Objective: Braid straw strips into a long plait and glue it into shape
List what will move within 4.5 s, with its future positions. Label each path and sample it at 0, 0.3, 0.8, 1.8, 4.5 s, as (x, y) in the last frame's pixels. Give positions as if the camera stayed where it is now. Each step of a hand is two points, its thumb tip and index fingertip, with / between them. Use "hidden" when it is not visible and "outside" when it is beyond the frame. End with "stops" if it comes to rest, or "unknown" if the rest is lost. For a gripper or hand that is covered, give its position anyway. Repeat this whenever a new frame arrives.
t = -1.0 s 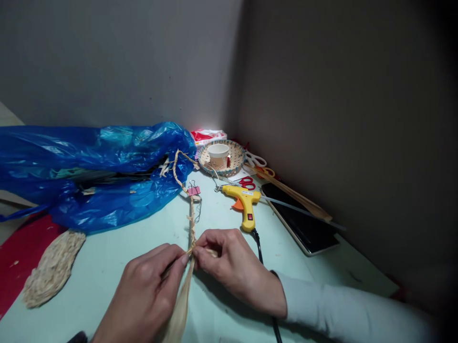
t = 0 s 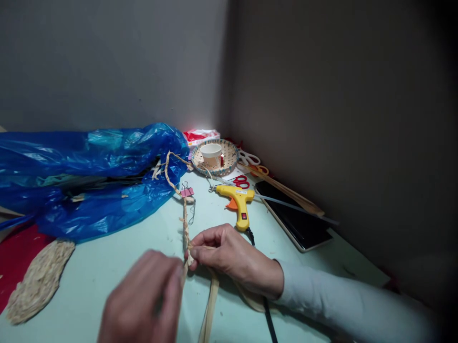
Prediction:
left hand: (176, 258)/(181, 263) (197, 258)/(196, 257) (180, 258)/(188, 261) (195, 247)/(190, 256) (181, 249)/(176, 246)
right hand: (185, 259)/(187, 264) (184, 255)/(183, 273) (189, 253)/(194, 276) (193, 259)/(195, 275) (184, 255)/(180, 290)

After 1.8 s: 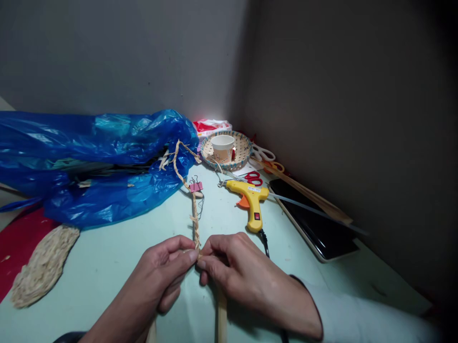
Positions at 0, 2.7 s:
left hand: (203, 246)/(197, 255) (188, 248)/(183, 244)
right hand: (201, 259)/(203, 277) (192, 256)/(186, 295)

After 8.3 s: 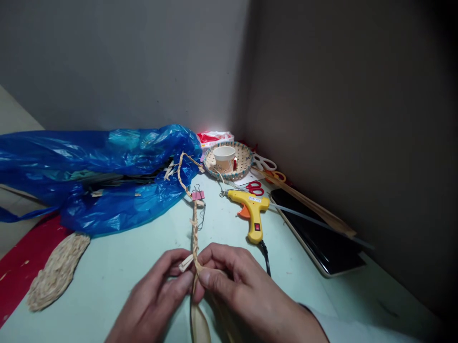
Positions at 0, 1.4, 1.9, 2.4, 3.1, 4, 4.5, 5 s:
left hand: (196, 267)/(196, 261) (206, 285)/(198, 279) unknown
right hand: (199, 273)/(193, 286) (195, 275)/(195, 296) (195, 277)/(191, 303) (194, 280)/(195, 315) (207, 285)/(218, 308) (194, 289)/(190, 302) (199, 283)/(203, 308) (196, 296)/(195, 322)

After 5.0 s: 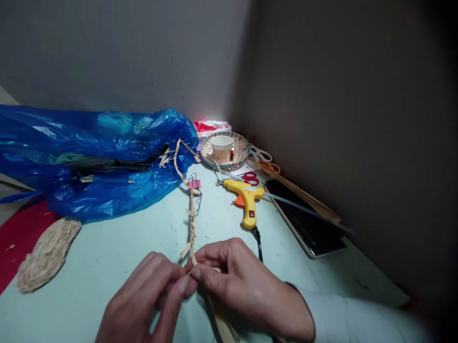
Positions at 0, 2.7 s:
left hand: (186, 275)/(186, 295) (178, 280)/(184, 287)

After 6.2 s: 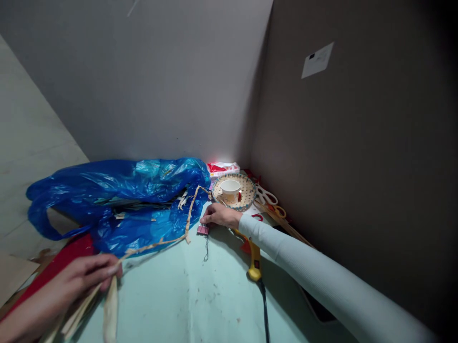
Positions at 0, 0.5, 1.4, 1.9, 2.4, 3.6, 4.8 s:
braided straw plait: (168, 242) (199, 127) (203, 212) (205, 213) (205, 212) (207, 209) (225, 193)
left hand: (124, 269)/(122, 274) (166, 45)/(175, 50) (200, 233)/(199, 231) (204, 232)/(203, 229) (204, 232)/(203, 230) (205, 235)/(207, 240) (209, 234)/(207, 246)

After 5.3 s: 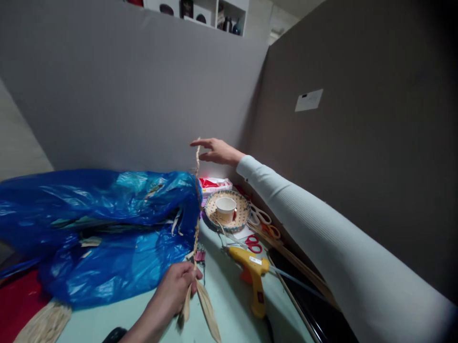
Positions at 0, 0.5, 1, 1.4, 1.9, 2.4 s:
braided straw plait: (199, 212) (202, 219) (203, 227) stops
left hand: (202, 266)/(201, 277) (205, 272)/(199, 272) (205, 274)/(200, 286) (210, 274)/(203, 288) (201, 274)/(198, 293) (203, 330)/(217, 307)
right hand: (205, 157)/(193, 147) (273, 222)/(270, 232) (249, 260)/(240, 256) (208, 278)/(203, 287) (205, 269)/(204, 281) (206, 274)/(202, 286)

